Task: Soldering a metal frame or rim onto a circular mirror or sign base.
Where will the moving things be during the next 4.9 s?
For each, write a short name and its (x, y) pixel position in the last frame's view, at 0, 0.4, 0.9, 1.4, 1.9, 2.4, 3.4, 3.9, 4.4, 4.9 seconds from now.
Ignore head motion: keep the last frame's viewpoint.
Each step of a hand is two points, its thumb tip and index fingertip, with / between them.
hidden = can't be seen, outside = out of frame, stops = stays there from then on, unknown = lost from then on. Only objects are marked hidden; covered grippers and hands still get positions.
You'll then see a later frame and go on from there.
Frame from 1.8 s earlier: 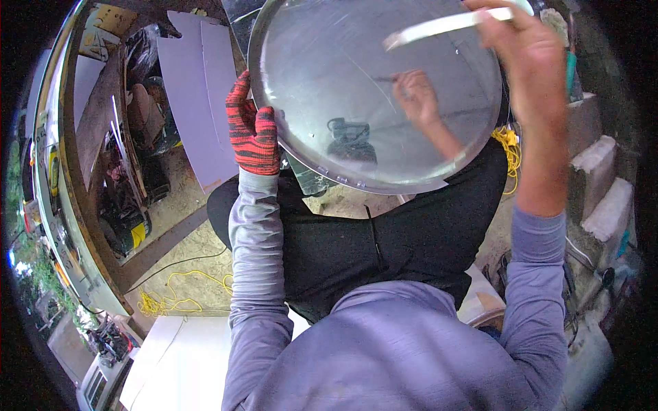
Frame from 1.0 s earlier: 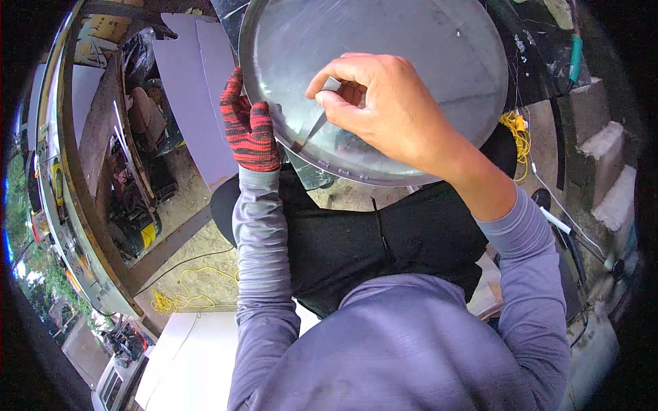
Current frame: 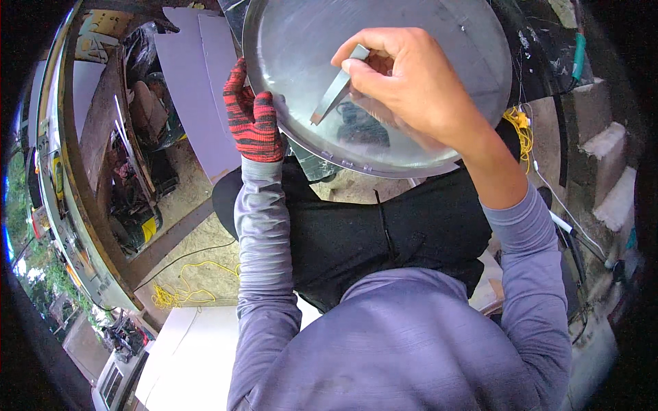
round shiny metal disc with rim: (377, 67) (377, 66) (378, 64) (384, 52) (385, 52) (384, 51) (382, 59) (379, 64) stops
thin metal strip flux applicator: (337, 86) (326, 101) (347, 67) outside outside stops
soldering iron with teal handle: (581, 35) (581, 35) (581, 35) (581, 35) (581, 35) (587, 41) (600, 168) (464, 167) (456, 160) (455, 158)
right hand: (353, 64)/(343, 63) (340, 80)/(332, 76) (364, 49)/(354, 45) unknown

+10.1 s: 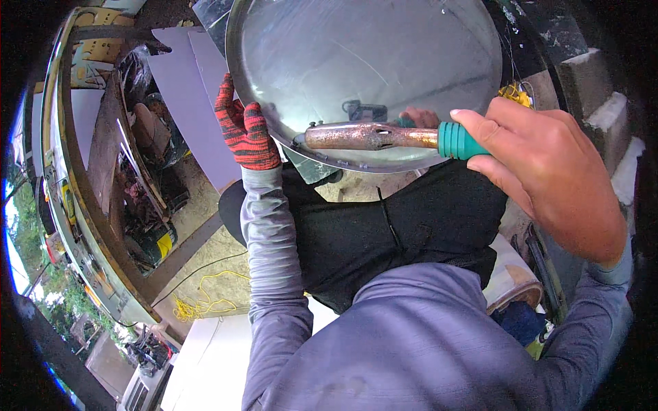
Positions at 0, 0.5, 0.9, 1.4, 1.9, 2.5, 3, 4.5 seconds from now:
round shiny metal disc with rim: (364, 60) (364, 60) (364, 59) (368, 59) (368, 47) stops
soldering iron with teal handle: (437, 139) (432, 137) (439, 133) (555, 74) hidden (566, 11) (575, 20) (556, 7)
right hand: (490, 165)/(470, 114) (487, 162)/(468, 112) (492, 161)/(471, 108) (576, 106)/(573, 68) unknown

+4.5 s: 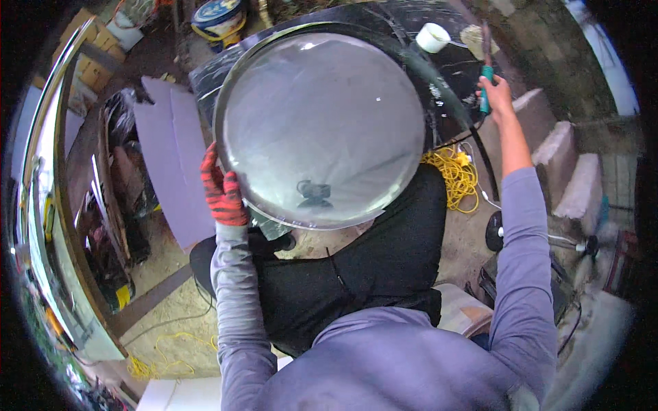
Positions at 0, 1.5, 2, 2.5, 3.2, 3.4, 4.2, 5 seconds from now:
round shiny metal disc with rim: (322, 128) (304, 143) (301, 145) stops
soldering iron with teal handle: (487, 67) (474, 69) stops
left hand: (231, 173)/(211, 150) (236, 162)/(221, 141) (245, 158)/(224, 137) (242, 158)/(221, 137) (243, 158)/(222, 138) (243, 160)/(224, 140) stops
right hand: (480, 75)/(482, 77) (328, 227)/(322, 222) (329, 219)/(318, 214) (271, 183)/(263, 178) stops

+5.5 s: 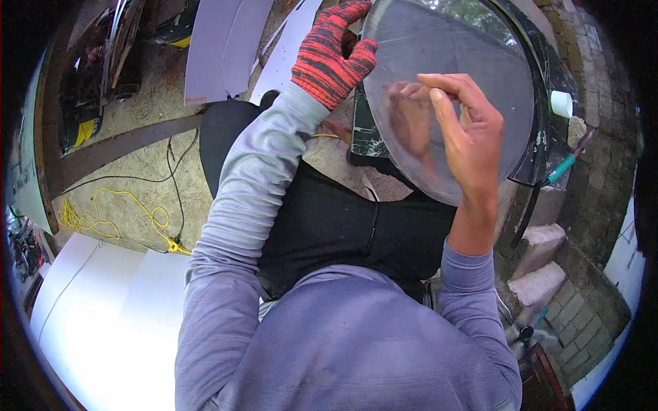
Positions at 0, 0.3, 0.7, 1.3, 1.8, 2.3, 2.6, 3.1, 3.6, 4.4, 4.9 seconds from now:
left hand: (366, 47)/(362, 9) (361, 48)/(357, 7) (349, 47)/(348, 5) (356, 46)/(352, 9) (369, 44)/(364, 6) (365, 43)/(359, 5) (369, 45)/(362, 7) (373, 44)/(363, 8) (374, 44)/(366, 3) (369, 43)/(362, 5) (358, 45)/(356, 7)
right hand: (434, 94)/(425, 81) (482, 118)/(474, 104) (498, 145)/(492, 132) (456, 138)/(443, 126) (389, 105)/(380, 99) (388, 105)/(380, 98) (388, 104)/(376, 97) (392, 106)/(381, 99) (391, 107)/(380, 98) (403, 103)/(387, 91) (557, 156)/(554, 143)

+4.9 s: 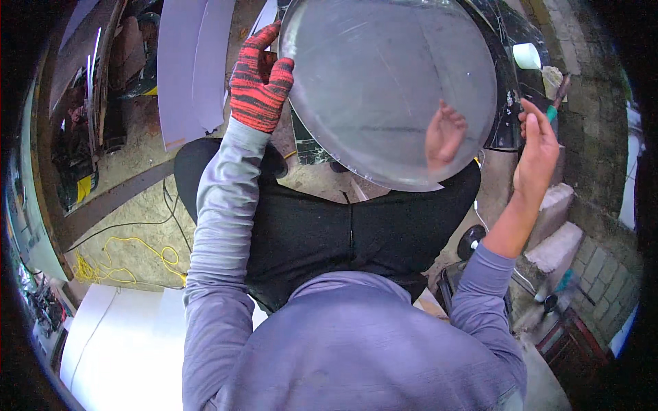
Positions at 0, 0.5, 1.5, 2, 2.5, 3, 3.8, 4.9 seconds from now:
left hand: (288, 63)/(276, 28) (292, 60)/(280, 25) (296, 58)/(283, 25) (293, 60)/(280, 25) (268, 62)/(257, 32) (258, 65)/(252, 36) (267, 65)/(257, 33) (295, 65)/(282, 29)
right hand: (528, 111)/(522, 98) (483, 120)/(473, 107) (325, 109)/(312, 102) (382, 87)/(366, 75) (527, 131)/(527, 128) (511, 112)/(511, 103) (505, 106)/(509, 105) (496, 86)/(498, 83)

